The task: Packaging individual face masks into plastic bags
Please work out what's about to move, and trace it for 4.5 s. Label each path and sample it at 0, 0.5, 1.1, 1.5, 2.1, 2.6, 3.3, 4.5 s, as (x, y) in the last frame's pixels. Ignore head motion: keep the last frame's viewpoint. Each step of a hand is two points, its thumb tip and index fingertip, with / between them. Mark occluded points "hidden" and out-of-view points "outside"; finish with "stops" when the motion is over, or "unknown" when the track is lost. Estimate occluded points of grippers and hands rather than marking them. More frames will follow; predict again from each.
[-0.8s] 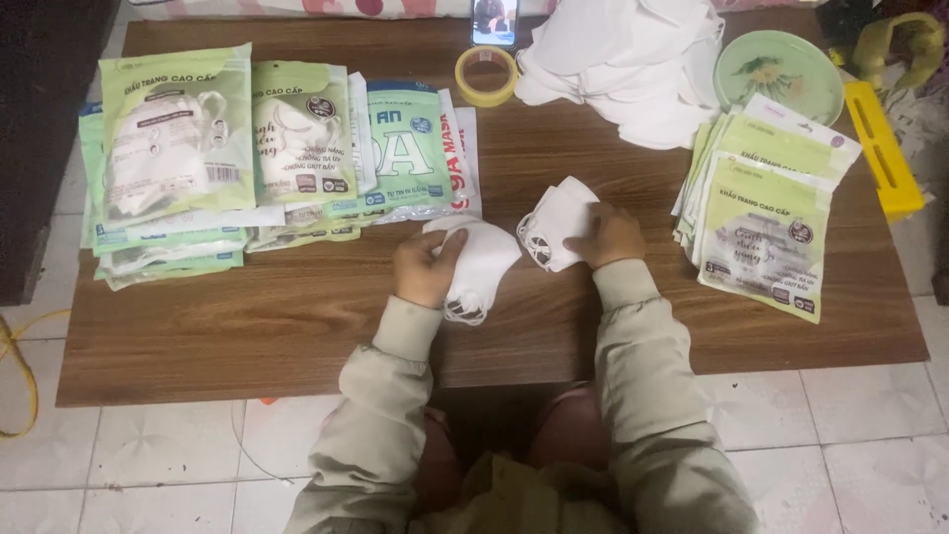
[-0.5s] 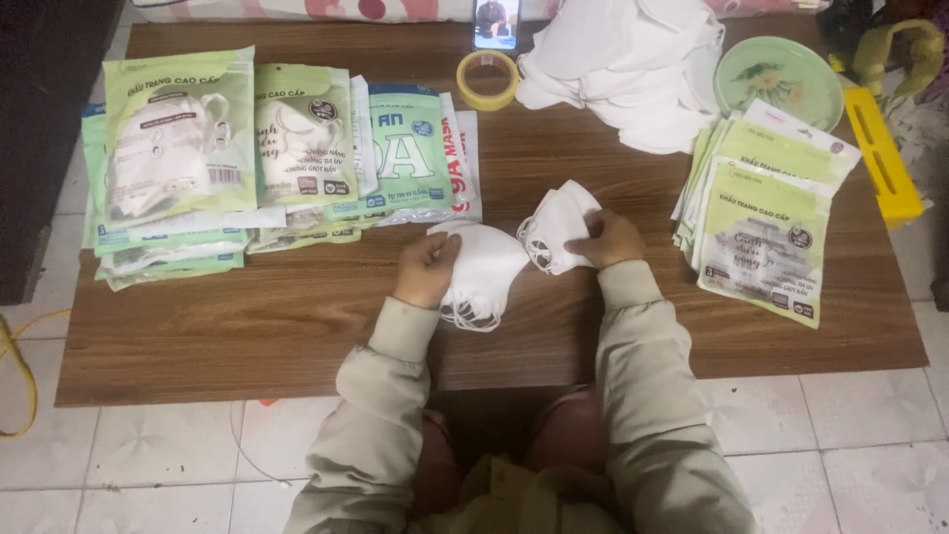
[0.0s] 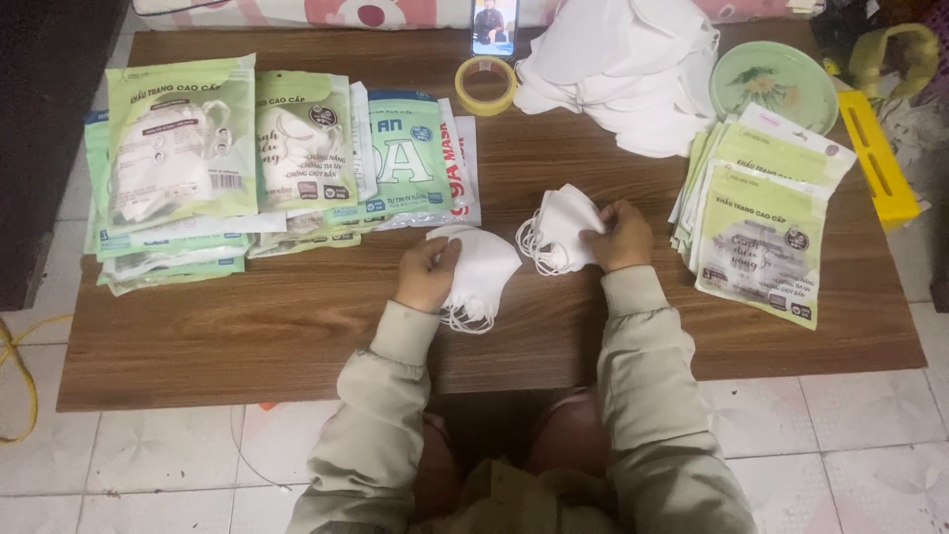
white folded face mask: (565, 227) (573, 218) (501, 259) (498, 264) stops
white folded face mask: hidden hidden (582, 223) (582, 223) (566, 224) (564, 226) (563, 227) (548, 237)
left hand: (452, 242)/(456, 246) (454, 242)/(457, 247) (458, 236)/(468, 244) (461, 243)/(467, 245) (468, 244)/(471, 245) (473, 247)/(474, 250) stops
right hand: (587, 232)/(601, 222) (593, 203)/(608, 200) (512, 248)/(526, 239) (508, 255)/(522, 246) (573, 237)/(595, 212) (572, 242)/(592, 224) (578, 242)/(588, 214) (546, 249)/(563, 213)

